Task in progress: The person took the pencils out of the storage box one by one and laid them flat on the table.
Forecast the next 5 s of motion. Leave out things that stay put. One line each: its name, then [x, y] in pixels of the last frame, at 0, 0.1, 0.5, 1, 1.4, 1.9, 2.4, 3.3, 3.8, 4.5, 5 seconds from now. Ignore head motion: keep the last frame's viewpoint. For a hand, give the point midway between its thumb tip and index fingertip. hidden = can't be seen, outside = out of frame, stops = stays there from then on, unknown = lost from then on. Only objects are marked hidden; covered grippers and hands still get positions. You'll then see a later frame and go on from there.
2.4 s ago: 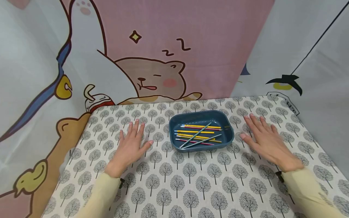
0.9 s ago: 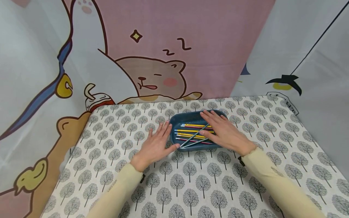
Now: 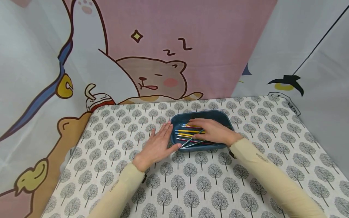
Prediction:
teal pencil: [196, 135] [196, 135] [197, 135] [198, 136] [198, 136] [199, 133] [204, 127] [220, 135] [232, 142] [251, 151] [254, 151]
right hand: [194, 131] [194, 132] [193, 138] [195, 140] [196, 140] [197, 135] [201, 129] [218, 136] [231, 144] [247, 154] [249, 153]

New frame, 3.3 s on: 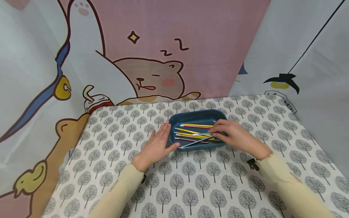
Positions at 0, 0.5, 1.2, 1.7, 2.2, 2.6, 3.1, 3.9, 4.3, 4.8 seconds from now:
teal pencil: [218, 134] [229, 140] [248, 149] [251, 149] stops
right hand: [215, 134] [228, 142] [245, 152] [246, 151] [247, 150] [247, 150] [246, 151] [235, 131] [215, 129] [200, 132]

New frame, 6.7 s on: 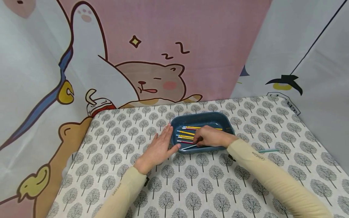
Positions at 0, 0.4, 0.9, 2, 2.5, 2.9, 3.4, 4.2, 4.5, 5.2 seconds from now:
teal pencil: [202, 144] [202, 142] [203, 137] [216, 135] [228, 140] [236, 142] [244, 145] [255, 153] [257, 154] [258, 156]
right hand: [199, 146] [199, 145] [200, 141] [215, 136] [227, 140] [233, 143] [242, 147] [251, 155] [252, 157] [254, 158]

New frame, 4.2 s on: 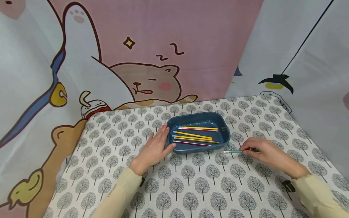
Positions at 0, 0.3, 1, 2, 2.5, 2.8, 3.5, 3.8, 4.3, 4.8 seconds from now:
right hand: [246, 153] [247, 155] [249, 156] [249, 157] [248, 158] [249, 157] [233, 141] [219, 134] [203, 123] [195, 121]

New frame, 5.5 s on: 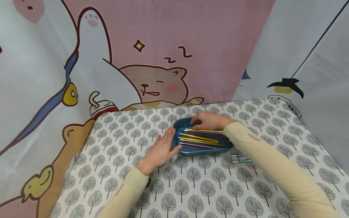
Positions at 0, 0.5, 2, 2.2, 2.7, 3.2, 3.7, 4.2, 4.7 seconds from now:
yellow pencil with blue eraser: [204, 131] [204, 131] [205, 133] [205, 133] [205, 132] [206, 129] [208, 124] [214, 121] [222, 125]
right hand: [195, 127] [193, 130] [194, 135] [194, 135] [193, 134] [193, 130] [194, 125] [199, 122] [207, 126]

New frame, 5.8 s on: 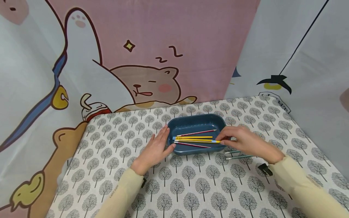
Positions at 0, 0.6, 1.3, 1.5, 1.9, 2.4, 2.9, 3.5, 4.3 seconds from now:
yellow pencil with blue eraser: [237, 140] [245, 149] [251, 156] [252, 157] [252, 159] stops
right hand: [223, 143] [232, 152] [238, 160] [239, 162] stops

